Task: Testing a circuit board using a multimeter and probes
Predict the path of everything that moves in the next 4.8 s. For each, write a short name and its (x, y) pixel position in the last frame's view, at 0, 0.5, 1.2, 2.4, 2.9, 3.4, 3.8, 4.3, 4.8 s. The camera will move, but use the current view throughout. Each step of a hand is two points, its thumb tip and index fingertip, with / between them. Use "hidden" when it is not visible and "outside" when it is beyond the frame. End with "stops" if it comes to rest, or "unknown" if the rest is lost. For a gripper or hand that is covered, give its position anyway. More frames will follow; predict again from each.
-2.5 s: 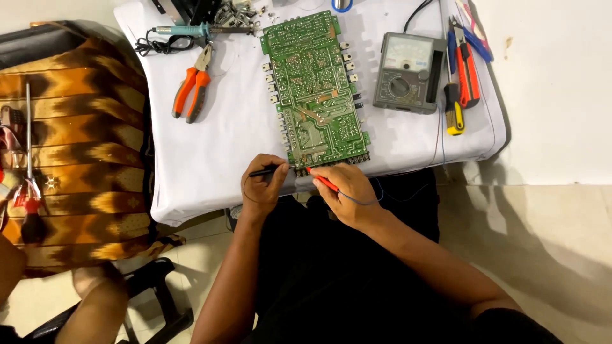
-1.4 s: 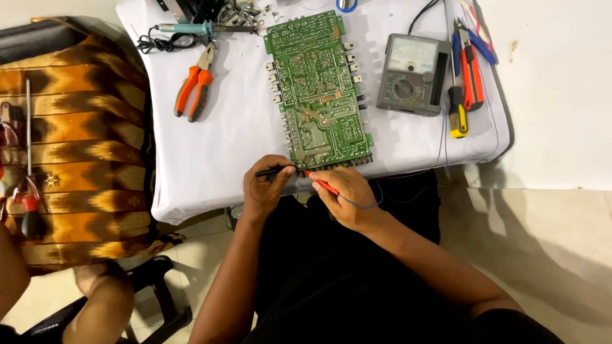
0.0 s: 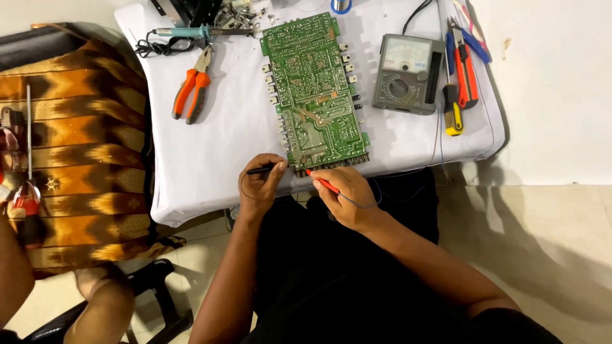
red multimeter probe: (325, 183) (325, 183) (332, 181) (332, 182) (331, 182) (335, 181) (360, 181) (355, 184) (363, 181)
black multimeter probe: (263, 169) (265, 170) (269, 171) (268, 171) (268, 172) (269, 172) (267, 168) (278, 163) (281, 163)
left hand: (283, 161)/(280, 160) (286, 163)/(283, 161) (292, 166)/(287, 163) (292, 165)/(287, 163) (293, 166)/(288, 163) (293, 166)/(288, 165) (290, 163)/(285, 160) (298, 156)/(291, 155) (300, 156)/(295, 153)
right hand: (315, 183)/(311, 177) (315, 182)/(312, 177) (321, 180)/(318, 174) (320, 180)/(318, 174) (320, 180)/(317, 175) (324, 179)/(321, 173) (348, 178)/(347, 174) (343, 184)/(344, 177) (351, 181)/(350, 175)

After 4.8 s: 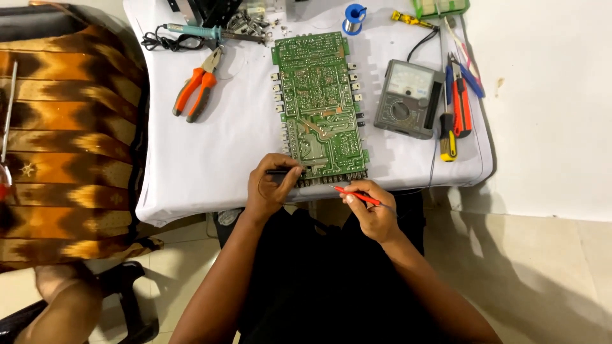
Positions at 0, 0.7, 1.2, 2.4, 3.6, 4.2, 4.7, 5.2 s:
red multimeter probe: (360, 196) (358, 192) (357, 189) (346, 186) (347, 186) (349, 187) (355, 190) (350, 191)
right hand: (348, 195)/(348, 189) (349, 192)/(347, 187) (349, 188)/(347, 183) (339, 183)/(335, 177) (338, 183)/(335, 176) (341, 184)/(336, 178) (345, 188)/(343, 183) (341, 188)/(338, 181)

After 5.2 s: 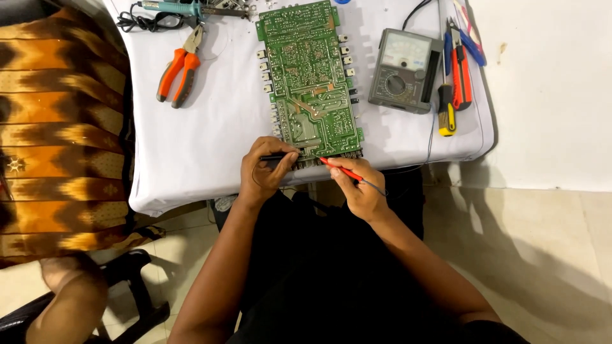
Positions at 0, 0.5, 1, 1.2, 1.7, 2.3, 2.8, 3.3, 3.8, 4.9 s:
red multimeter probe: (343, 170) (342, 169) (354, 170) (353, 169) (353, 168) (353, 169) (353, 169) (358, 168) (358, 169) (356, 177)
left hand: (296, 151)/(292, 148) (296, 152)/(291, 148) (305, 163)/(304, 152) stops
right hand: (335, 168)/(331, 161) (333, 168)/(331, 161) (346, 167)/(342, 162) (345, 166)/(341, 162) (345, 166)/(341, 162) (344, 164)/(340, 161) (343, 165)/(340, 162) (351, 166)/(348, 161) (350, 165)/(346, 161) (351, 175)/(343, 164)

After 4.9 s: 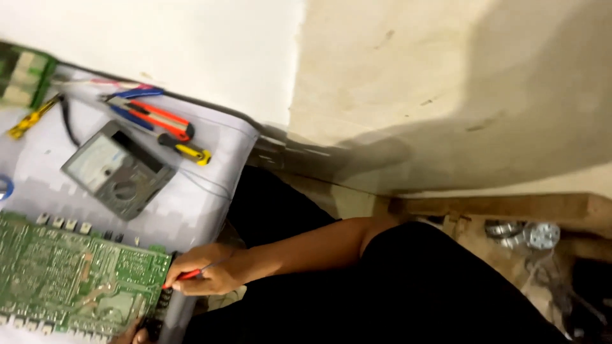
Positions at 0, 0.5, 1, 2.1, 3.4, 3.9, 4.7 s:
red multimeter probe: (186, 276) (190, 274) (185, 274) (183, 266) (176, 259) stops
black multimeter probe: hidden hidden outside outside (116, 341) (120, 341) outside
right hand: (177, 287)/(165, 285) (183, 286)/(174, 284) (173, 287)/(162, 285) (174, 275)/(169, 272) (167, 269)/(166, 267) stops

